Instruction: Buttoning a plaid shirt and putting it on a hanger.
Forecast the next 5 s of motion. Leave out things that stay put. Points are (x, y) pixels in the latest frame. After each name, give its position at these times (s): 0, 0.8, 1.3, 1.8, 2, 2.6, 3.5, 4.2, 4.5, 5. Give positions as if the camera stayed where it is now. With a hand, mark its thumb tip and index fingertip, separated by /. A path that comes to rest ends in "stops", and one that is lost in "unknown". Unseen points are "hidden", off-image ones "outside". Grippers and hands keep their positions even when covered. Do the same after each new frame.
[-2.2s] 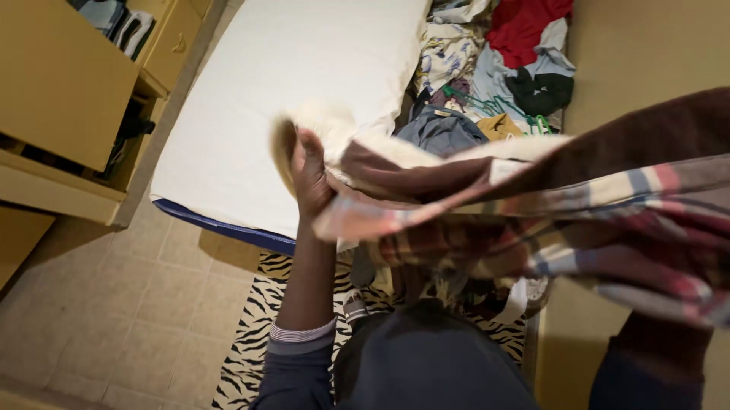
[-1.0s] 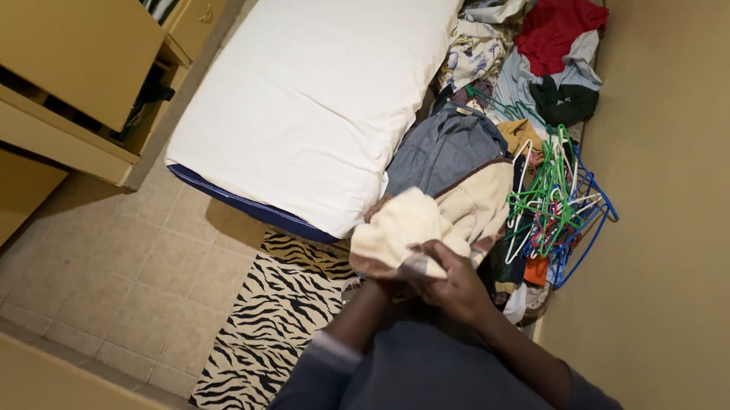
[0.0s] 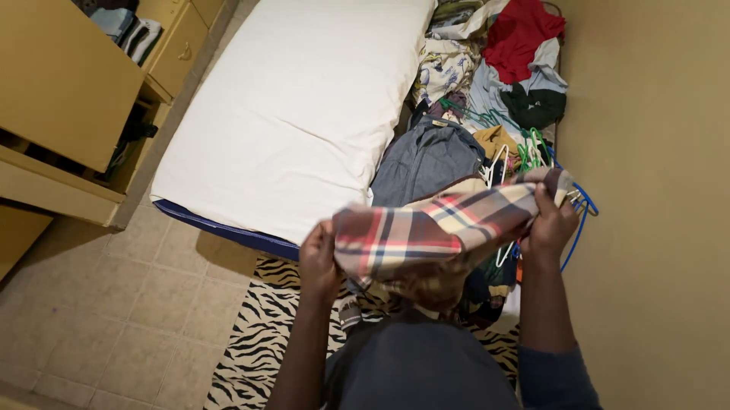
plaid shirt with cream fleece lining: (439, 233) (412, 234) (413, 232) (408, 230) (405, 230) (411, 235) (469, 191) (428, 215) (433, 214) (436, 223)
left hand: (335, 228)/(352, 228) (430, 289)/(427, 263) (409, 255)/(421, 250) (384, 241)/(395, 237) (364, 242)/(376, 233) (343, 252)/(356, 243) (346, 228)/(354, 211) (430, 273)/(432, 258) (420, 261)/(429, 258) (436, 260)/(442, 255)
right hand: (537, 189)/(538, 180) (435, 267)/(430, 269) (412, 273)/(419, 272) (401, 281)/(406, 283) (395, 284)/(401, 286) (409, 274)/(404, 273) (603, 85)/(601, 81) (429, 252)/(433, 238) (418, 256)/(419, 246) (413, 271)/(408, 261)

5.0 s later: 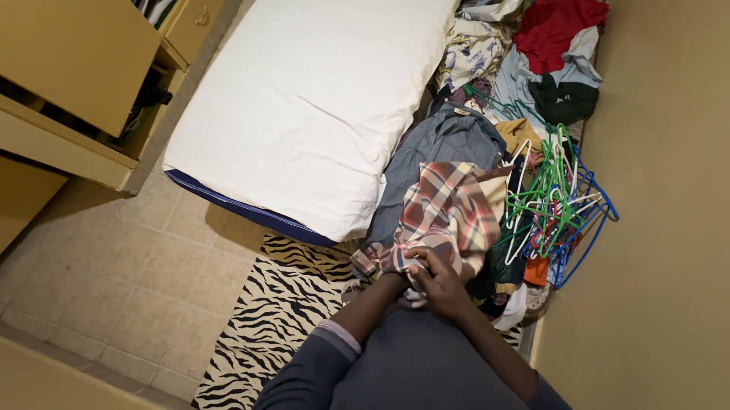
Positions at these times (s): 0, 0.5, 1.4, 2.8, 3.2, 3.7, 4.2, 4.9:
plaid shirt with cream fleece lining: (443, 222) (446, 228) (443, 234) (453, 215) (452, 209) stops
left hand: (439, 260)/(446, 255) (410, 266)/(418, 259) (411, 281)/(422, 260) (432, 241)/(424, 212) (414, 222)/(405, 211) (448, 266)/(434, 218) (433, 268)/(448, 259) (428, 263)/(436, 262)
right hand: (414, 268)/(410, 257) (465, 256)/(457, 254) (516, 173)/(511, 194) (459, 227)/(442, 225) (447, 245)/(450, 242) (465, 232)/(454, 233) (537, 216)/(529, 227) (467, 249)/(464, 225)

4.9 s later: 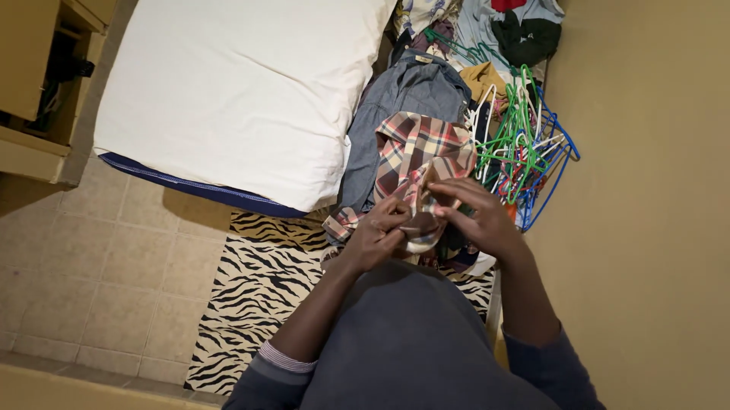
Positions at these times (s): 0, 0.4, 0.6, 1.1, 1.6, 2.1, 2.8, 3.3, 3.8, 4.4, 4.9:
left hand: (402, 229)/(410, 226) (382, 239)/(395, 226) (385, 212)/(399, 187) (425, 255)/(445, 229) (431, 245)/(430, 228) (419, 243)/(420, 223) (419, 241)/(424, 240) (425, 252)/(431, 224) (424, 240)/(427, 221) (420, 254)/(421, 223) (412, 243)/(414, 222)
right hand: (440, 212)/(436, 186) (457, 204)/(449, 204) (442, 226)/(437, 226) (447, 262)/(442, 261) (446, 253)/(441, 248) (434, 262)/(435, 251) (428, 251)/(429, 239) (433, 250)/(433, 246) (429, 243)/(428, 239) (427, 254)/(424, 250) (412, 257)/(418, 242)

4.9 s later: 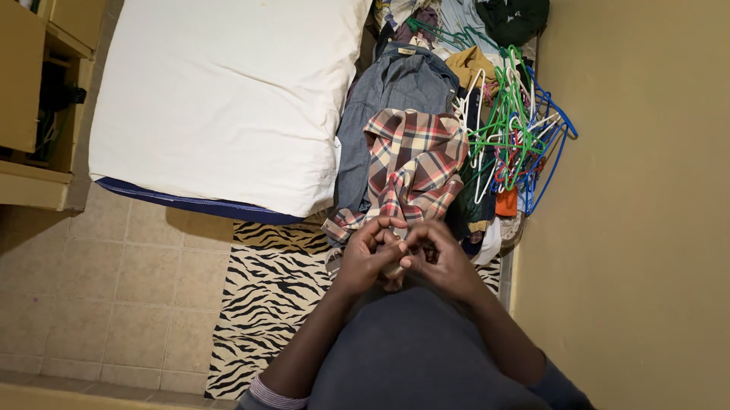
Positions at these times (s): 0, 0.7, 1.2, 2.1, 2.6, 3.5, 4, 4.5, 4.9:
plaid shirt with cream fleece lining: (413, 171) (413, 201) (366, 203) (367, 233) (383, 215) (295, 243) (412, 225) (440, 234) (444, 230)
left hand: (402, 246)/(403, 224) (327, 250)/(329, 245) (330, 263)/(341, 248) (355, 291)/(360, 260) (334, 227)/(344, 218) (272, 199)/(303, 201) (332, 161)/(343, 164) (441, 235)/(441, 216) (446, 236)/(442, 210)
right hand: (404, 260)/(410, 243) (423, 191)/(418, 183) (297, 274)/(297, 245) (432, 215)/(417, 214) (463, 234)/(466, 238) (363, 281)/(359, 259) (451, 249)/(457, 244) (467, 289)/(469, 276) (477, 277)/(481, 266)

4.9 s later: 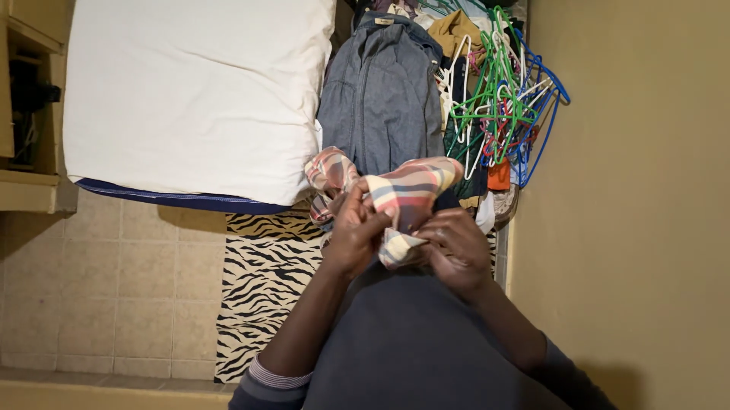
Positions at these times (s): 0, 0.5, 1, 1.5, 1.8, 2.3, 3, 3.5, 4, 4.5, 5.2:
plaid shirt with cream fleece lining: (386, 203) (368, 215) (388, 220) (391, 205) (389, 137) (392, 161) (396, 145) (370, 193) (375, 180) (383, 160) (308, 176)
green plastic hanger: (500, 77) (500, 77) (500, 77) (500, 77) (500, 77) (500, 77) (500, 77) (502, 87) (502, 90) (503, 41) (435, 177)
left hand: (388, 209)/(385, 182) (422, 282)/(435, 249) (364, 234)/(359, 202) (312, 163)/(321, 177) (300, 84)/(330, 108) (361, 193)/(372, 200) (382, 171)/(364, 168) (339, 235)/(342, 236) (352, 225)/(356, 224) (329, 178)/(337, 187) (211, 134)/(240, 136)
right hand: (420, 247)/(421, 236) (410, 252)/(402, 221) (448, 204)/(436, 204) (480, 185)/(480, 176) (478, 156)/(473, 151) (479, 174)/(475, 176) (480, 178)/(489, 175) (488, 162)/(487, 166) (482, 159)/(483, 162) (485, 146)/(481, 147) (466, 181)/(442, 178)

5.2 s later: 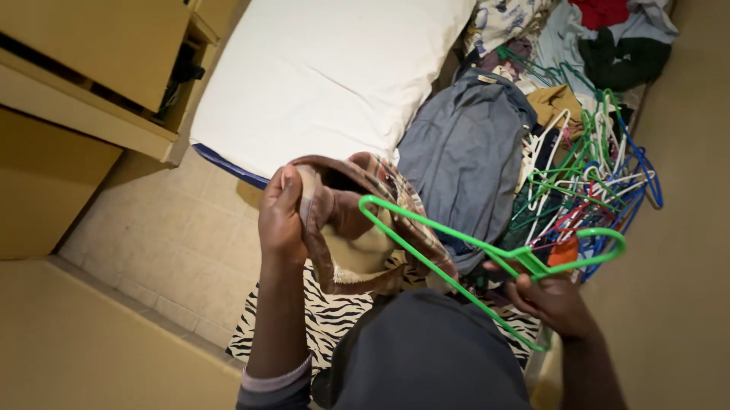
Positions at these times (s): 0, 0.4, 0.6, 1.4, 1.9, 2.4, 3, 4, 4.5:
plaid shirt with cream fleece lining: (359, 228) (355, 257) (354, 259) (390, 228) (430, 176) (418, 206) (415, 197) (383, 196) (368, 183)
green plastic hanger: (485, 262) (482, 283) (479, 291) (439, 262) (460, 200) (465, 181) (434, 200) (404, 160) (412, 136)
left hand: (288, 168)/(312, 175) (359, 194)/(377, 206) (361, 214)/(376, 222) (429, 249)/(446, 239) (397, 255)/(405, 240) (418, 254)/(431, 245) (390, 272)/(356, 215) (334, 201)/(283, 151) (362, 183)/(362, 130)
right hand: (517, 275)/(493, 260) (510, 282)/(508, 295) (510, 293)/(512, 309) (443, 238)/(440, 244) (482, 183)/(472, 193) (463, 170)/(471, 152) (415, 198)/(424, 176) (434, 174)/(449, 133) (439, 173)/(455, 144)

